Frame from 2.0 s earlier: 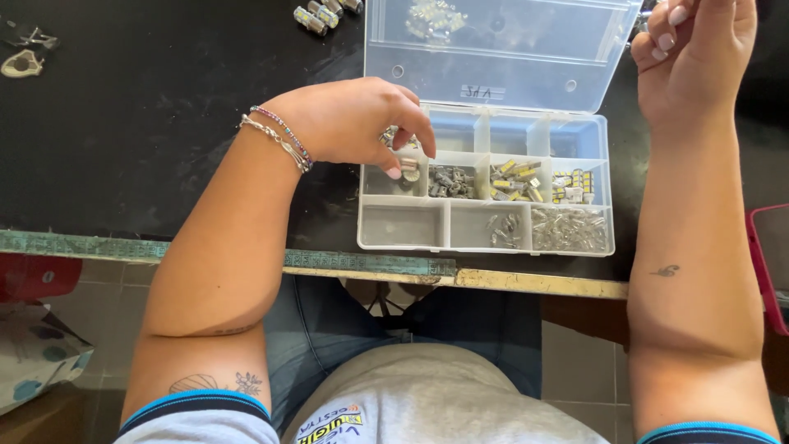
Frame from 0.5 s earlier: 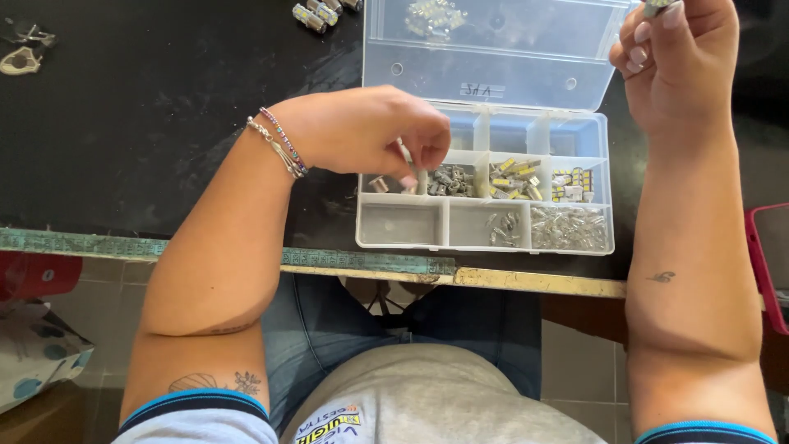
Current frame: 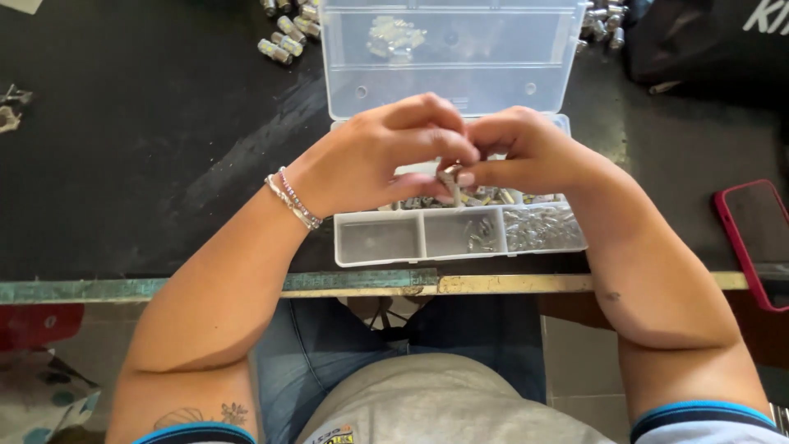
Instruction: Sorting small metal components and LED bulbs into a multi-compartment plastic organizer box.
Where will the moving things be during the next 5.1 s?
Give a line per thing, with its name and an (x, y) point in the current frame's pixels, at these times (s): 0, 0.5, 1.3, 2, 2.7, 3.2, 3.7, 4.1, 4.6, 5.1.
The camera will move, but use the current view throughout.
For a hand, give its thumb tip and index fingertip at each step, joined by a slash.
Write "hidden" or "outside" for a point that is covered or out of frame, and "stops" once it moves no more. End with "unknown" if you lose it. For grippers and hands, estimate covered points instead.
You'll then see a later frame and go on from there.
clear plastic organizer box with hinged lid: (454, 99) (454, 99) (454, 99) (478, 117) (475, 115) stops
cylindrical metal-base LED bulb: (452, 176) (376, 195) (384, 190) stops
bunch of flat LED bulbs: (396, 37) (396, 37) (396, 37) (414, 42) (349, 55) (292, 67) (231, 60) (277, 96) (306, 114) (304, 140)
left hand: (453, 191)/(472, 161) (373, 203)/(385, 196) (312, 29)/(312, 12) (427, 75)/(436, 27) (392, 56)/(380, 56) (314, 61)/(310, 73) (210, 8)/(235, 18) (296, 91)/(286, 98) (318, 117)/(304, 116) (327, 144)/(317, 139)
right hand: (463, 177)/(456, 167) (474, 123)/(466, 121) outside outside/(619, 12) outside/(619, 12) outside outside outside outside outside

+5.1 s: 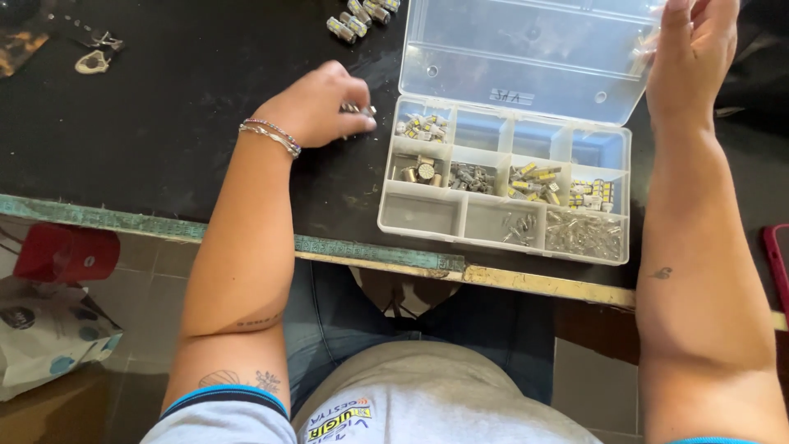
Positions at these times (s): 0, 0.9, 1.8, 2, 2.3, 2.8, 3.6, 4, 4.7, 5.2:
clear plastic organizer box with hinged lid: (515, 113) (502, 114) (504, 103) stops
bunch of flat LED bulbs: (357, 111) (302, 116) stops
flat festoon LED bulb: hidden (380, 97) (468, 136) (467, 138) (463, 133) hidden hidden hidden hidden hidden
flat festoon LED bulb: hidden hidden hidden hidden hidden hidden (415, 69) (479, 114) (482, 144) (481, 129)
left hand: (372, 125)/(363, 119) (376, 106)/(372, 103) (468, 127)/(484, 109) (467, 130)/(484, 110) (465, 131)/(483, 105) (354, 94)/(355, 75) (423, 94)/(414, 68) (473, 128)/(489, 100) (476, 145)/(498, 102) (465, 133)/(471, 119)
right hand: outside/(679, 5) outside (583, 28)/outside (552, 58)/(576, 16) (521, 97)/(526, 55) (523, 100)/(522, 69) (518, 121)/(519, 83) (485, 158)/(480, 121) (482, 149)/(486, 135) (496, 129)/(500, 120)

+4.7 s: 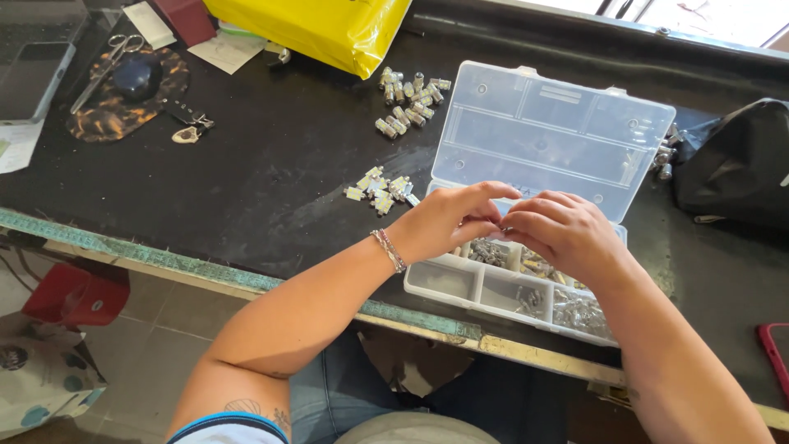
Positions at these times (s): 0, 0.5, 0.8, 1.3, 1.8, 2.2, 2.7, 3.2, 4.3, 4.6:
flat festoon LED bulb: hidden hidden hidden hidden hidden (396, 182) (401, 187) (419, 165) (503, 218) (499, 215)
left hand: (498, 228)/(518, 196) (488, 218)/(493, 207) (488, 217)/(489, 209) (485, 218)/(484, 206) (403, 185)/(406, 166) (400, 194)/(406, 182) (400, 188)/(409, 182) (418, 166)/(430, 155) (493, 216)/(512, 208) (488, 217)/(505, 207)
right hand: (502, 232)/(506, 222) (513, 217)/(518, 210) (510, 217)/(515, 213) (504, 223)/(510, 218) (511, 215)/(516, 211) (509, 223)/(514, 217) (507, 227)/(513, 220) (508, 224)/(513, 218) stops

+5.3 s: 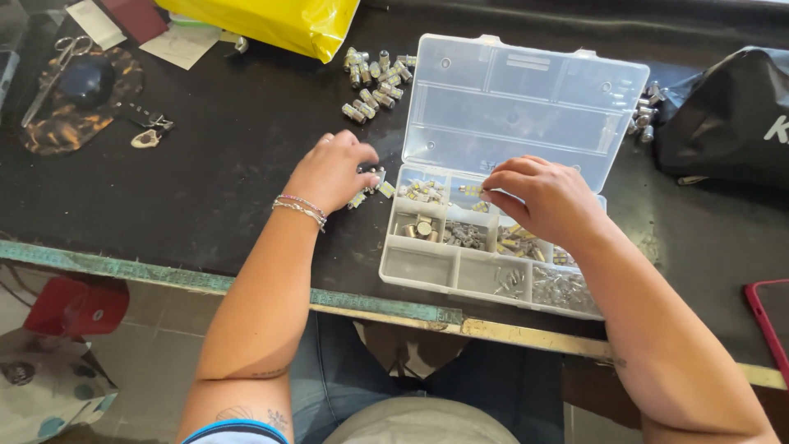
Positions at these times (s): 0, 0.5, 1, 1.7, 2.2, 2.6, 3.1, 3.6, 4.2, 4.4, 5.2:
flat festoon LED bulb: (471, 190) (476, 206) (476, 206) hidden hidden hidden hidden hidden hidden hidden hidden
flat festoon LED bulb: hidden (365, 175) (389, 159) (467, 199) (468, 192) (475, 204) (471, 204) (471, 204) hidden hidden hidden
flat festoon LED bulb: hidden hidden hidden hidden hidden (390, 188) (384, 170) (453, 182) (468, 197) (470, 193) (472, 201)
left hand: (373, 181)/(374, 163) (368, 187)/(370, 175) (390, 150)/(389, 134) (457, 199)/(461, 153) (448, 182)/(450, 132) (388, 190)/(390, 165) (378, 171)/(378, 164) (443, 184)/(444, 157) (459, 198)/(464, 169) (423, 160)/(426, 133) (379, 189)/(381, 171)
right hand: (488, 193)/(490, 189) (486, 204)/(490, 201) (485, 201)/(490, 197) (476, 209)/(481, 201) (481, 200)/(486, 197) (486, 199)/(490, 196) (487, 196)/(489, 189) (479, 203)/(478, 182) (481, 199)/(485, 193) stops

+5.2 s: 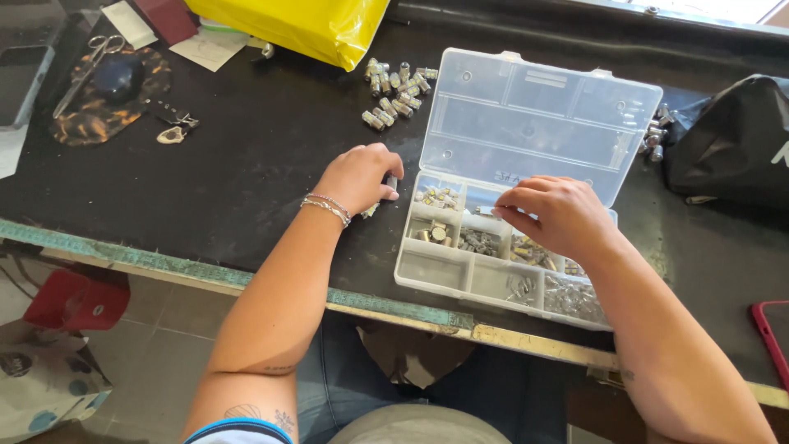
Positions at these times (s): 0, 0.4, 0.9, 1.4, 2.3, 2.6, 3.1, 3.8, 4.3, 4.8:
flat festoon LED bulb: (392, 183) (408, 158) (491, 209) (494, 211) (488, 196) (487, 206) (486, 211) (485, 209) (485, 209) hidden
flat festoon LED bulb: hidden hidden hidden hidden hidden hidden (370, 173) (467, 177) (509, 185) (505, 200)
left hand: (393, 196)/(396, 179) (409, 171)/(408, 152) (484, 208)/(491, 196) (486, 204)/(491, 195) (378, 171)/(383, 142) (365, 180)/(362, 158) (366, 177)/(363, 169) (464, 189)/(472, 174) (507, 183)/(508, 173) (499, 196)/(496, 191)
right hand: (499, 207)/(505, 209) (499, 206)/(505, 207) (494, 220)/(490, 211) (497, 210)/(499, 205) (504, 201)/(502, 195) (502, 204)/(504, 202) (503, 205)/(506, 205) (498, 207)/(499, 194) (511, 195)/(514, 184) (506, 206)/(509, 201)

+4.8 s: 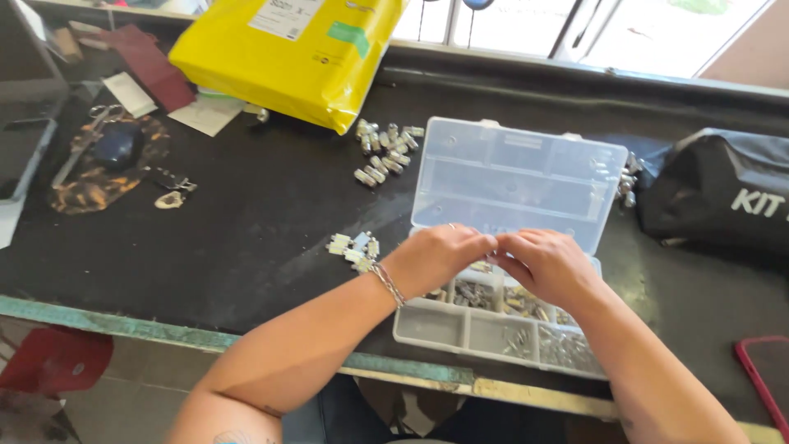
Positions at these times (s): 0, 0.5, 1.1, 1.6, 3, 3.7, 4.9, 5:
flat festoon LED bulb: hidden hidden hidden hidden hidden (414, 192) (484, 243) (483, 244)
left hand: (489, 251)/(486, 246) (479, 243)/(487, 234) (484, 247)/(478, 245) (483, 249)/(483, 238) (375, 246)/(369, 233) (415, 199)/(415, 192) (471, 239)/(482, 229) (470, 237)/(480, 228)

